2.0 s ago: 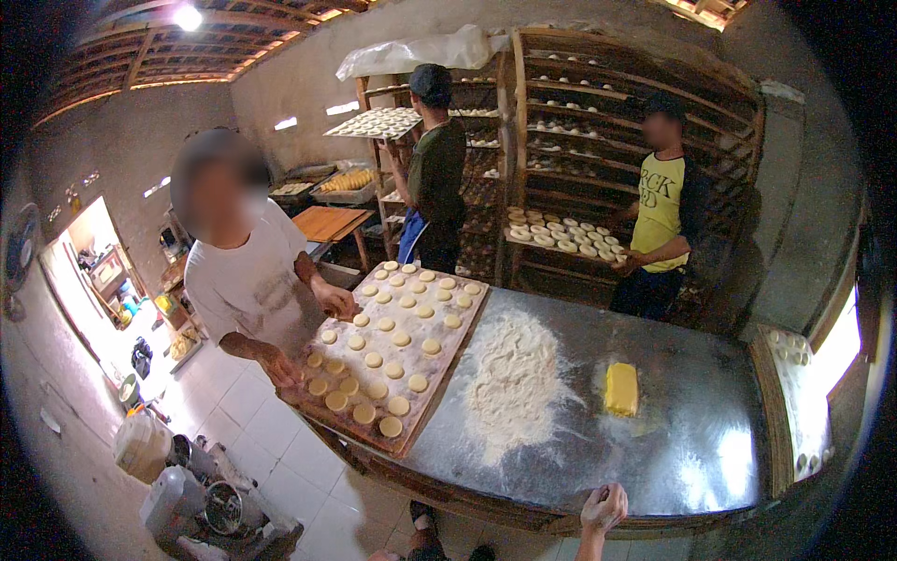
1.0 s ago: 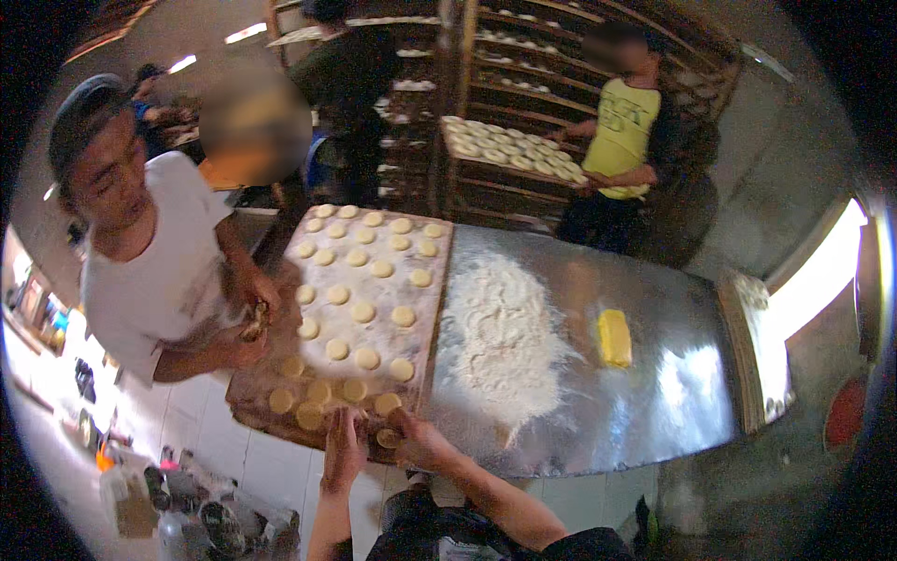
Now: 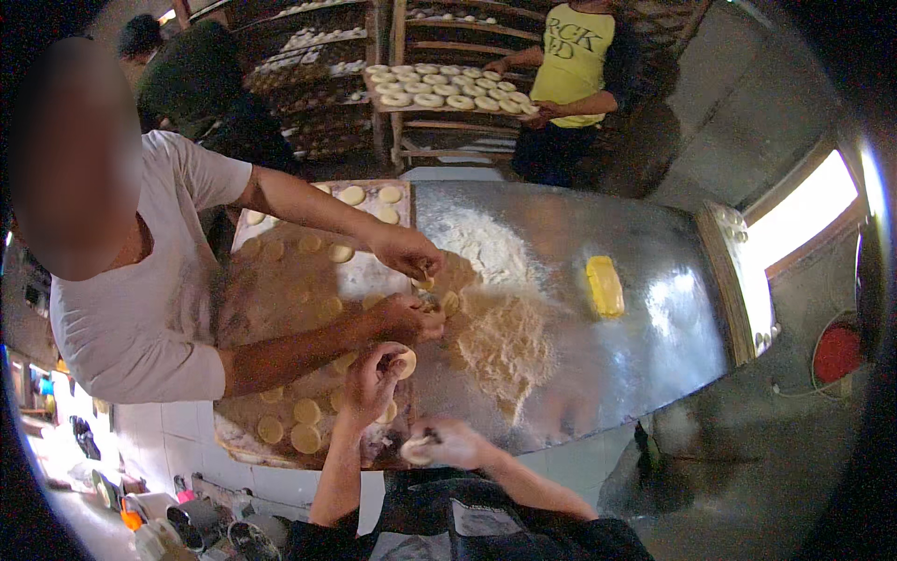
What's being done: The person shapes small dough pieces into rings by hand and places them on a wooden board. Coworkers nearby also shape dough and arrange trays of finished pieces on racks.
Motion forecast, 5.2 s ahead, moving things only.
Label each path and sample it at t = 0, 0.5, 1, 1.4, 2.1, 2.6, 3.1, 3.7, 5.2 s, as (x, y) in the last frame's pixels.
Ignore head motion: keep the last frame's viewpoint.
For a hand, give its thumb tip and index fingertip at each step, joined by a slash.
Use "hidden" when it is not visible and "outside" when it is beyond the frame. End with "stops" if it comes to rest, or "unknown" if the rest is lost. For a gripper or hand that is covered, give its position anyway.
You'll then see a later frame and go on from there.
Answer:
small dough piece: (416, 450) (522, 340) (510, 349) (528, 360) (534, 372) (484, 419) (433, 452) (396, 407) (383, 442)
small dough piece: (402, 365) (498, 346) (504, 352) (509, 357) (509, 357) (509, 357) (509, 357) (509, 357) (528, 375)
small dough piece: (385, 411) (385, 411) (385, 411) (385, 411) (385, 411) (385, 411) (385, 411) hidden (454, 390)
left hand: (401, 361)/(400, 351) (506, 355)/(511, 348) (522, 359)/(516, 354) (551, 369)/(539, 365) (543, 391)/(537, 380) (477, 424)/(464, 419) (399, 433)/(400, 426) (389, 413)/(377, 398) (446, 383)/(444, 370)
right hand: (416, 450)/(420, 438) (540, 346)/(542, 332) (531, 356)/(533, 339) (552, 366)/(551, 340) (558, 367)/(542, 359) (484, 411)/(468, 395) (448, 426)/(419, 423) (403, 411)/(413, 385) (527, 371)/(536, 358)

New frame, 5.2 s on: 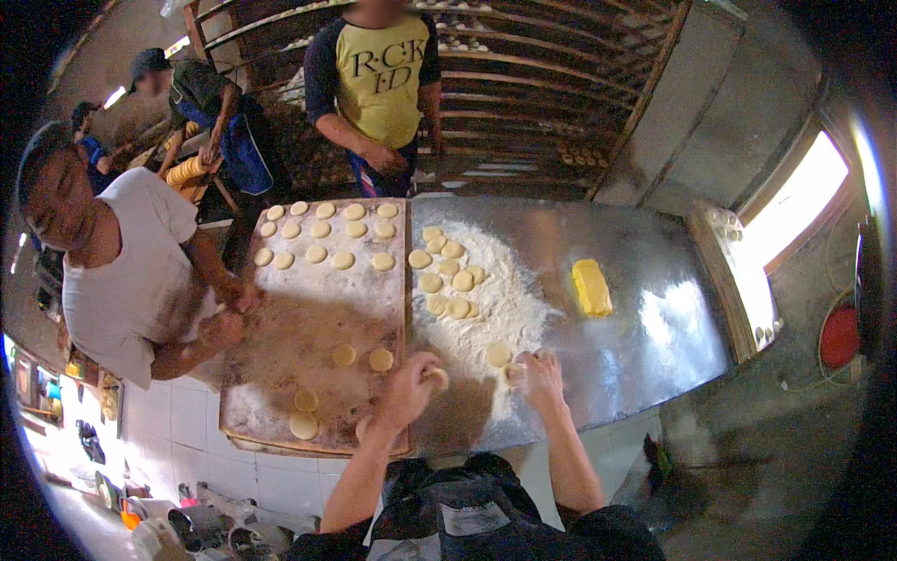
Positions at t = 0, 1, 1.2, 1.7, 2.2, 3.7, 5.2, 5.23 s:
small dough piece: (516, 373) (521, 360) (499, 357) (455, 385) (411, 384) (374, 388) stops
small dough piece: (437, 379) hidden hidden hidden (431, 351) stops
small dough piece: hidden hidden hidden hidden hidden (463, 333) (487, 363) (473, 359)
left hand: (435, 377)/(433, 365) (517, 369)/(507, 342) (505, 365)/(488, 352) (427, 374)/(424, 370) (387, 371)/(388, 366) (363, 359)/(357, 345) (458, 349)/(452, 336) (458, 350)/(451, 339)
right hand: (517, 371)/(524, 358) (537, 354)/(510, 334) (502, 365)/(488, 341) (446, 361)/(436, 343) (426, 361)/(404, 349) (470, 336)/(477, 320) (499, 322)/(471, 327) (494, 325)/(466, 329)

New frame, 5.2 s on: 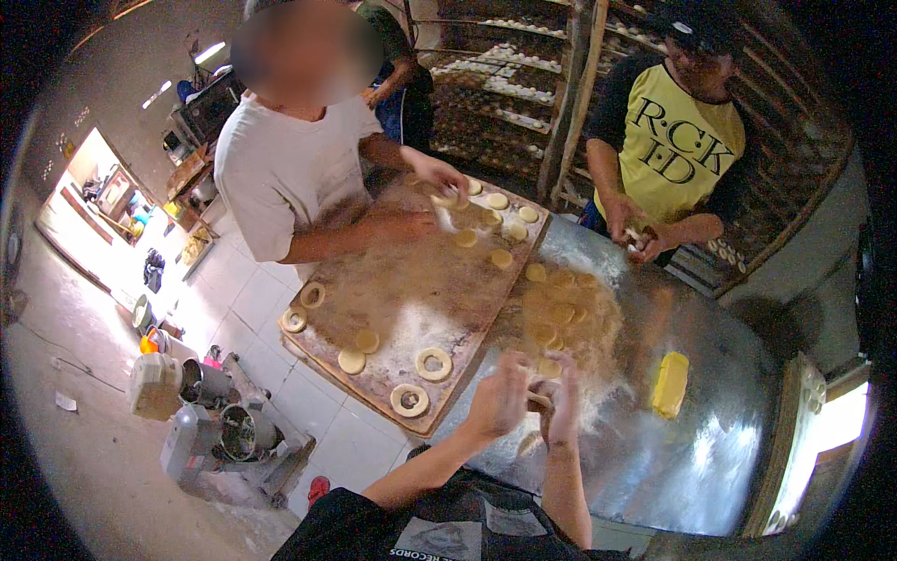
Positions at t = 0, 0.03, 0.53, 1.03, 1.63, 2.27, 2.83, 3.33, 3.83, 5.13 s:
small dough piece: (493, 359) (493, 359) (493, 359) (493, 359) (493, 359) (563, 380) (590, 407) (584, 403) (510, 399) hidden
small dough piece: (538, 398) (528, 388) (471, 353) (462, 350) (459, 338) (455, 325) stops
left hand: (522, 371)/(524, 357) (522, 373)/(522, 359) (479, 353)/(480, 348) (468, 333)/(469, 334) (452, 326)/(460, 299) (453, 320)/(454, 292) (561, 410)/(557, 398) (534, 405)/(555, 378) (499, 380)/(495, 364) (390, 330)/(386, 309)
right hand: (572, 368)/(546, 359) (566, 368)/(541, 358) (492, 366)/(498, 338) (489, 338)/(489, 325) (467, 339)/(504, 320) (559, 403)/(571, 398) (559, 417)/(586, 384) (551, 411)/(556, 378) (531, 378)/(508, 362) (423, 332)/(458, 302)

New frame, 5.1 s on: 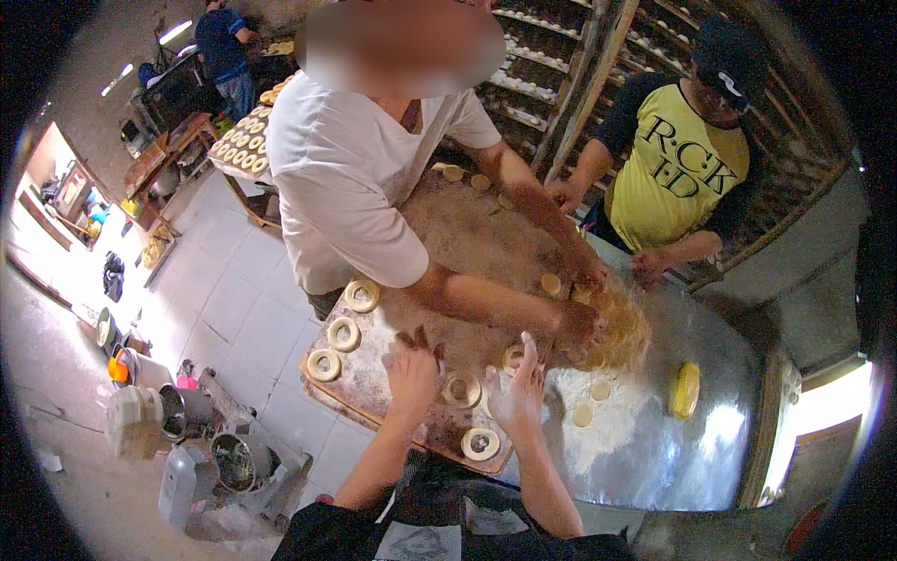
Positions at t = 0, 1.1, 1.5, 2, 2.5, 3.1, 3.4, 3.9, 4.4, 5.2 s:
small dough piece: hidden (428, 391) (615, 407) (613, 416) (632, 405) (598, 418) (577, 424) (497, 412) (433, 429) (430, 422)
small dough piece: hidden (406, 407) (563, 424) hidden hidden hidden hidden (605, 431) stops
left hand: (438, 366)/(429, 341) (394, 415)/(398, 399) (555, 428)/(561, 415) (607, 418)/(606, 407) (643, 413)/(641, 400) (609, 402)/(609, 393) (565, 412)/(564, 408) (475, 403)/(471, 394) (412, 396)/(390, 376) (453, 410)/(439, 383)
right hand: (487, 372)/(524, 338) (426, 407)/(421, 383) (606, 412)/(612, 393) (614, 411)/(619, 399) (627, 395)/(640, 376) (614, 406)/(607, 378) (577, 411)/(566, 388) (511, 393)/(484, 377) (451, 407)/(472, 365) (603, 428)/(611, 418)

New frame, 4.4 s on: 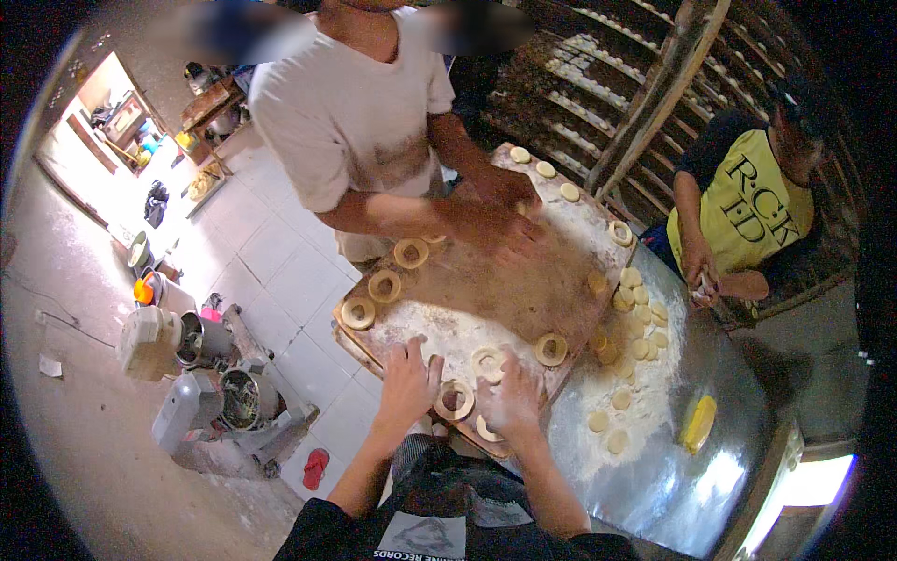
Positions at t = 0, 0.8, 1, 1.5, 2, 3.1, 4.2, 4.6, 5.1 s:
small dough piece: (617, 442) (618, 439) (611, 437) (630, 467) (621, 468) (537, 382) (515, 330) stops
small dough piece: (598, 421) (598, 421) (598, 421) (598, 421) (598, 421) (598, 421) (591, 422) (588, 422) (624, 431)
left hand: (440, 362)/(423, 338) (477, 386)/(469, 356) (571, 423)/(570, 407) (622, 476)/(625, 460) (612, 459)/(616, 445) (524, 360)/(524, 350) (506, 328)/(512, 300) (590, 421)/(588, 409) (621, 435)/(635, 416)
right hand: (476, 382)/(506, 344) (615, 440)/(625, 432) (605, 443)/(617, 433) (621, 453)/(640, 439) (634, 455)/(626, 429) (559, 366)/(552, 348) (580, 396)/(598, 385) (588, 425)/(602, 417) (629, 435)/(633, 412)

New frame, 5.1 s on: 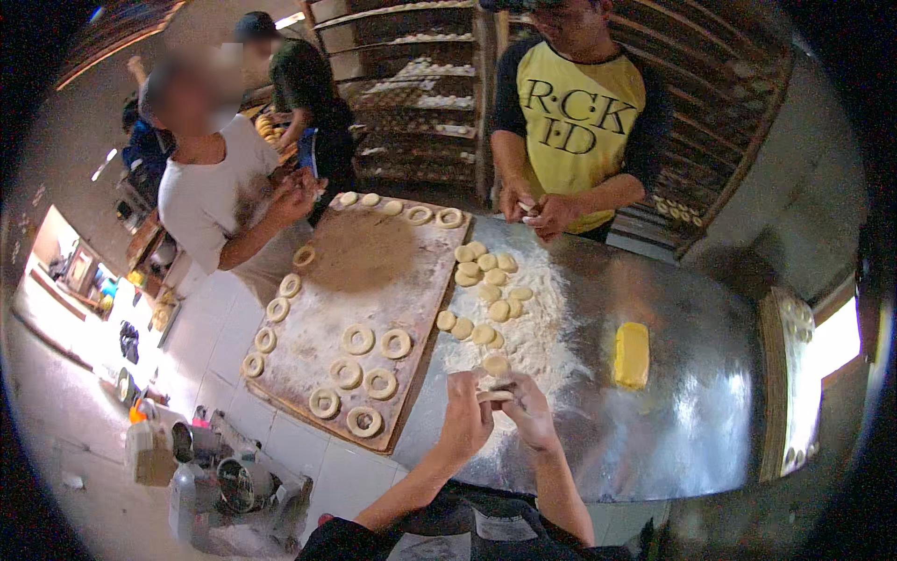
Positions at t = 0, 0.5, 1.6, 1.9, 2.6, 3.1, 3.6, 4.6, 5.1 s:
small dough piece: (493, 394) (500, 402) (433, 321) (411, 307) (411, 307) (411, 307) (411, 307) (411, 307) hidden
small dough piece: (495, 363) (495, 363) hidden hidden (527, 370) (498, 392) (498, 397) (422, 341) (405, 305)
left hand: (488, 399)/(486, 375) (488, 395)/(477, 377) (422, 303)/(424, 298) (420, 300)/(417, 273) (416, 318)/(403, 293) (494, 393)/(488, 380) (487, 401)/(489, 371) (408, 322)/(408, 316) (388, 296)/(388, 294)
right hand: (503, 396)/(504, 372) (506, 378)/(487, 360) (429, 301)/(434, 291) (438, 291)/(470, 270) (503, 369)/(528, 350) (498, 397)/(517, 367) (510, 391)/(517, 364) (428, 319)/(429, 304) (388, 295)/(406, 279)

